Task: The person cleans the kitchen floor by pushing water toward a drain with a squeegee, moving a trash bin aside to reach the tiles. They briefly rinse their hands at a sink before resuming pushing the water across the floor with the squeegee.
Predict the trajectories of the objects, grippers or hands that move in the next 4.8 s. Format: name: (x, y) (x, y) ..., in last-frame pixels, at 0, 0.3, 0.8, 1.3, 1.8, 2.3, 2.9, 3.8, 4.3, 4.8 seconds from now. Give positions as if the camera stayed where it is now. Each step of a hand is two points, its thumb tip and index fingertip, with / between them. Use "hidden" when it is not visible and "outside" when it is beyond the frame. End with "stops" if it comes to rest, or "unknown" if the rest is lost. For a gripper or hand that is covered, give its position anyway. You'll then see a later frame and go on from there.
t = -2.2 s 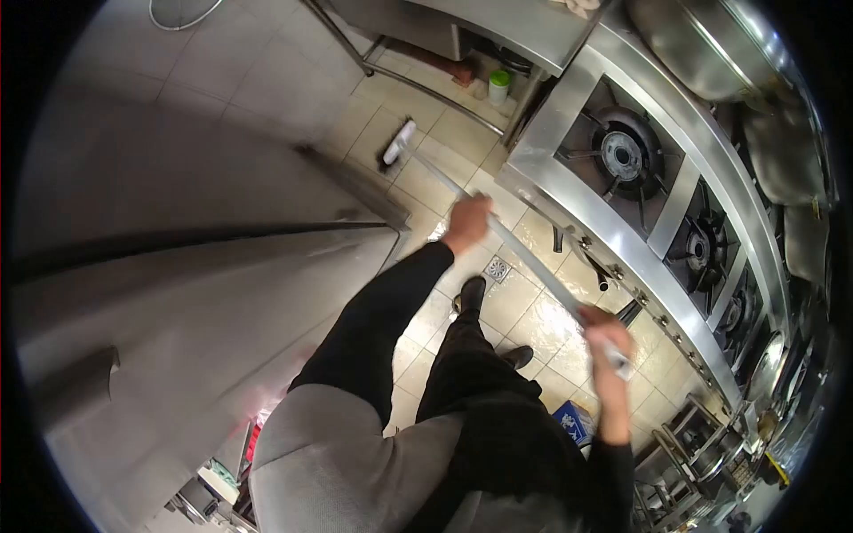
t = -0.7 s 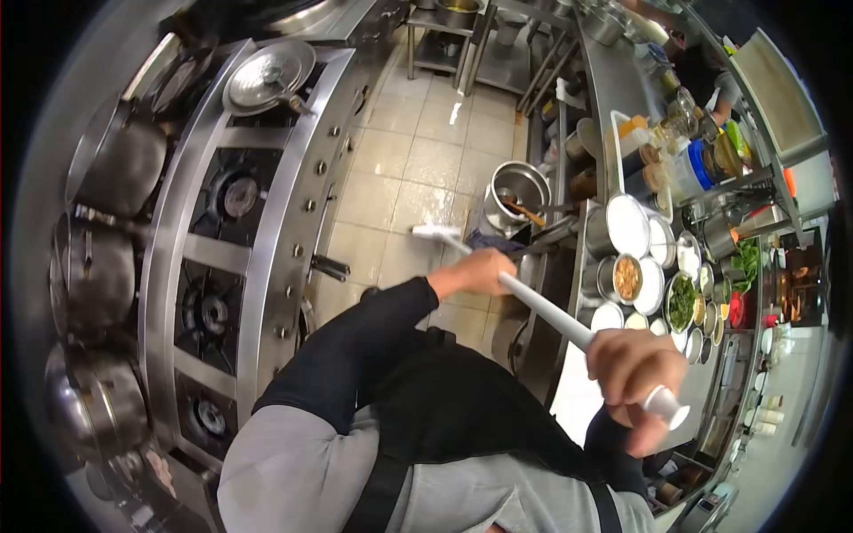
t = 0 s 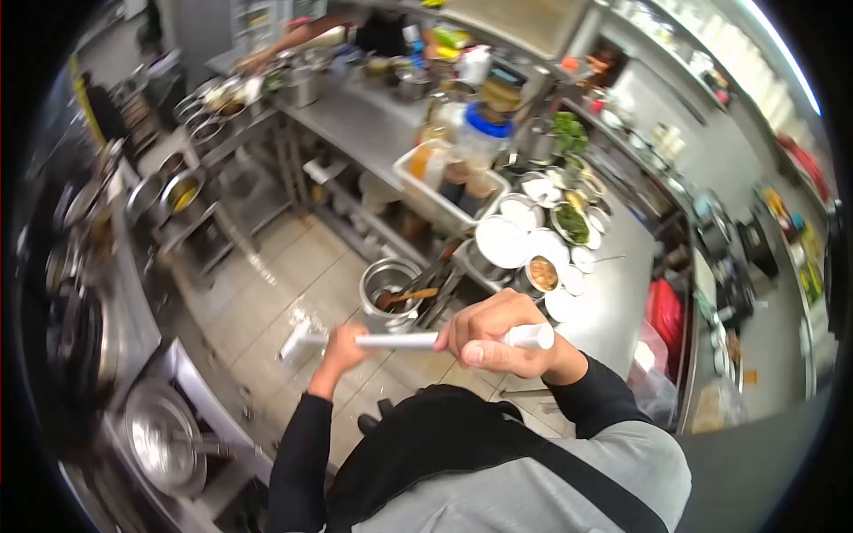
white long-handled floor brush: (380, 341) (362, 309) (329, 208) (302, 192) (234, 218) (209, 213) (230, 212) (459, 400) outside (591, 476)
left hand: (374, 344)/(365, 341) (358, 319)/(361, 315) (358, 237)/(356, 236) (318, 213)/(318, 214) (254, 247)/(252, 249) (240, 245)/(236, 252) (246, 251)/(243, 251) (414, 397)/(412, 386) outside (543, 480)/(545, 475)
right hand: (465, 353)/(491, 354) (397, 278)/(410, 297) (391, 141)/(402, 161) (308, 170)/(315, 179) (242, 166)/(251, 178) (200, 149)/(214, 149) (244, 161)/(253, 160) (540, 415)/(532, 427) outside (643, 512)/(625, 511)

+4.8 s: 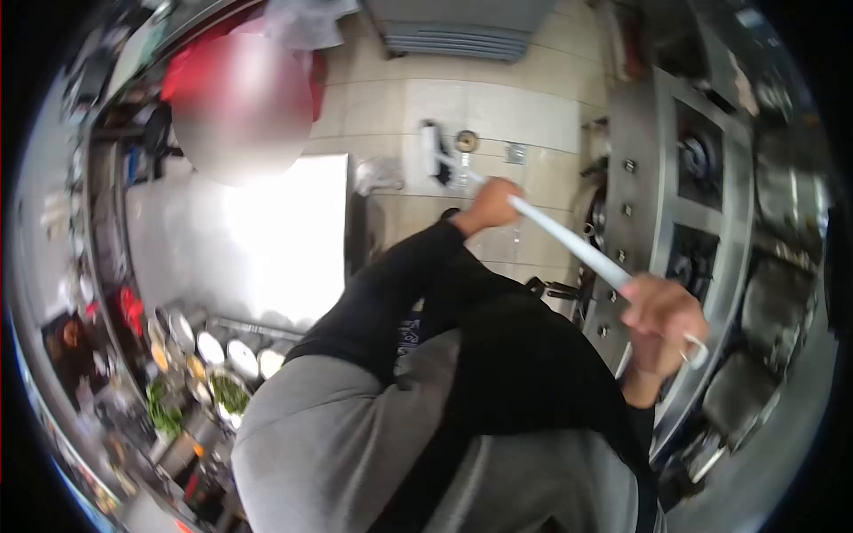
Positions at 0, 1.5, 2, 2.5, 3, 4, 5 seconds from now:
white long-handled floor brush: (522, 207) (688, 23) (653, 22) (642, 66) (627, 111) (588, 110) (476, 77)
left hand: (523, 206)/(513, 202) (670, 48)/(669, 43) (643, 53)/(641, 46) (619, 103)/(602, 96) (610, 152)/(617, 109) (581, 138)/(578, 139) (488, 110)/(481, 105)
right hand: (681, 323)/(654, 327) (743, 45)/(750, 57) outside/(668, 4) (765, 92)/(752, 108) (782, 200)/(757, 210) (815, 251)/(795, 208) (583, 64)/(602, 107)

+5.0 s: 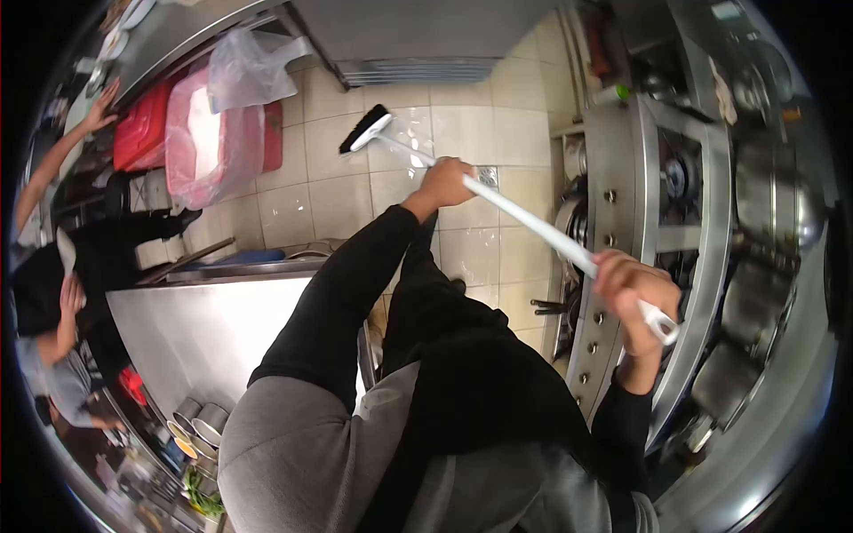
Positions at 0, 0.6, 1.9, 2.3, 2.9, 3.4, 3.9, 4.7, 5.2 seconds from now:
white long-handled floor brush: (475, 187) (592, 426) (639, 225) (604, 361) (555, 348) (637, 227) (601, 60) (645, 175) (626, 79)
left hand: (476, 186)/(467, 179) (563, 403)/(561, 392) (583, 238)/(595, 244) (537, 370)/(536, 348) (508, 328)/(504, 311) (581, 265)/(578, 250) (576, 74)/(594, 64) (610, 214)/(603, 200) (599, 94)/(603, 87)
right hand: (623, 291)/(624, 305) (658, 506)/(642, 506) (744, 313)/(716, 330) (696, 431)/(650, 459) (622, 453)/(582, 474) (755, 469)/(733, 454) (636, 105)/(627, 103) (778, 342)/(757, 354) (654, 97)/(644, 101)

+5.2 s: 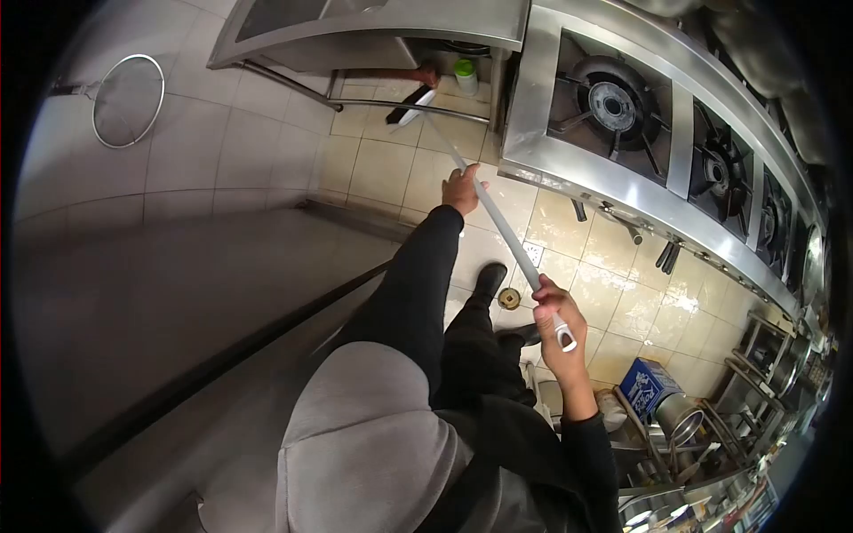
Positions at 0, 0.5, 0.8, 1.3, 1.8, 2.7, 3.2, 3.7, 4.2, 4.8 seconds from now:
white long-handled floor brush: (480, 191) (532, 276) (621, 397) (638, 436) (700, 459) (774, 384) (761, 445) (749, 481) (754, 454) (772, 440)
left hand: (486, 185)/(476, 167) (539, 272)/(526, 265) (616, 383)/(610, 377) (608, 389)/(596, 385) (687, 425)/(689, 416) (751, 385)/(758, 384) (736, 438)/(736, 435) (727, 471)/(727, 469) (739, 447)/(739, 445) (759, 420)/(759, 417)
right hand: (537, 304)/(537, 305) (590, 438)/(584, 438) outside outside (678, 530)/outside (771, 415)/(767, 417) unknown

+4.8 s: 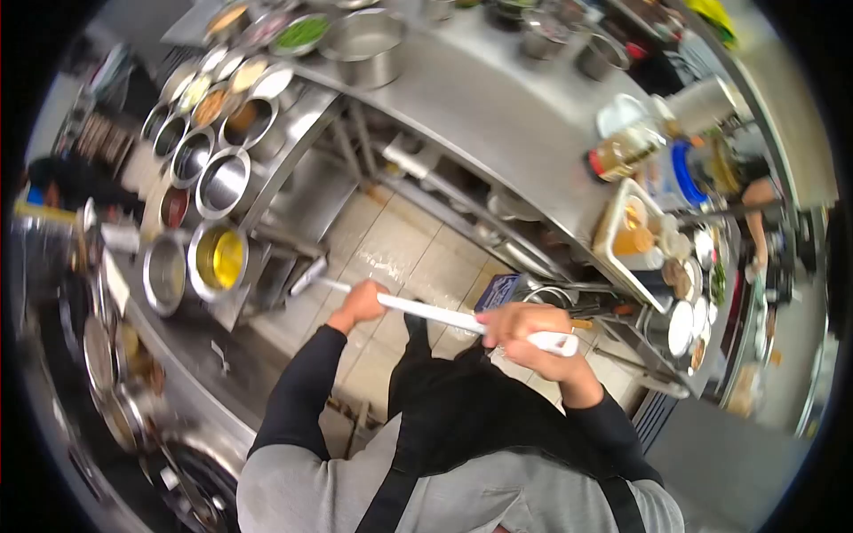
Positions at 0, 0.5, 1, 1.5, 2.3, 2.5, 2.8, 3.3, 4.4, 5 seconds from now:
white long-handled floor brush: (389, 301) (605, 426) outside (662, 526) (662, 518) (668, 517) (683, 502) (706, 465) (696, 378) (693, 377)
left hand: (392, 301)/(386, 299) (568, 416)/(563, 405) (593, 428)/(602, 417) (631, 420)/(635, 415) (668, 465)/(672, 462) (669, 463)/(673, 461) (678, 465)/(681, 463) (688, 469)/(687, 464) (714, 386)/(718, 379) (715, 390)/(717, 385)
right hand: (504, 349)/(523, 351) (701, 512)/(688, 490) outside outside outside outside outside (716, 513)/(711, 508) (692, 384)/(686, 381) (688, 380)/(682, 383)

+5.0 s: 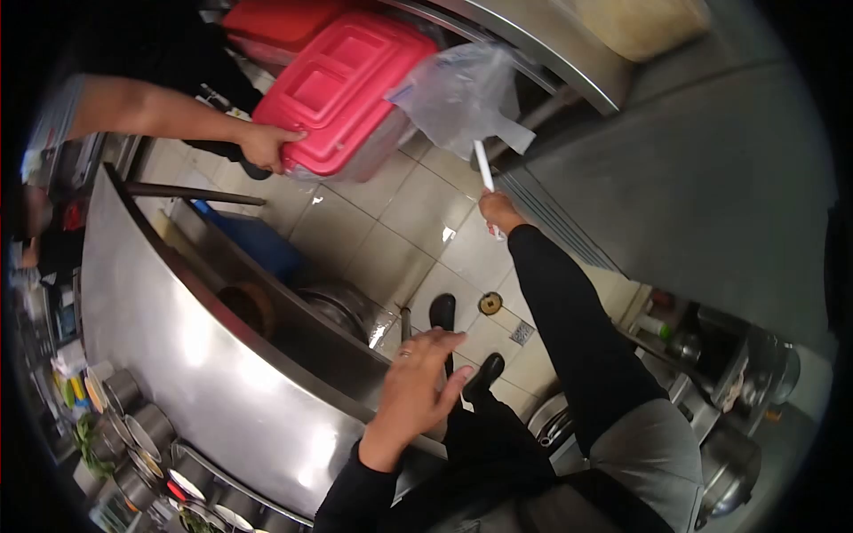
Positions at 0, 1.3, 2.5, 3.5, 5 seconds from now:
white long-handled floor brush: (481, 157) (472, 189) (544, 505) (594, 518) (644, 488)
left hand: (468, 366)/(461, 334) (457, 370)/(452, 352) (560, 511)/(554, 503) (579, 471)/(570, 471) (625, 478)/(626, 467)
right hand: (482, 188)/(486, 205) (446, 294)/(449, 309) outside outside outside

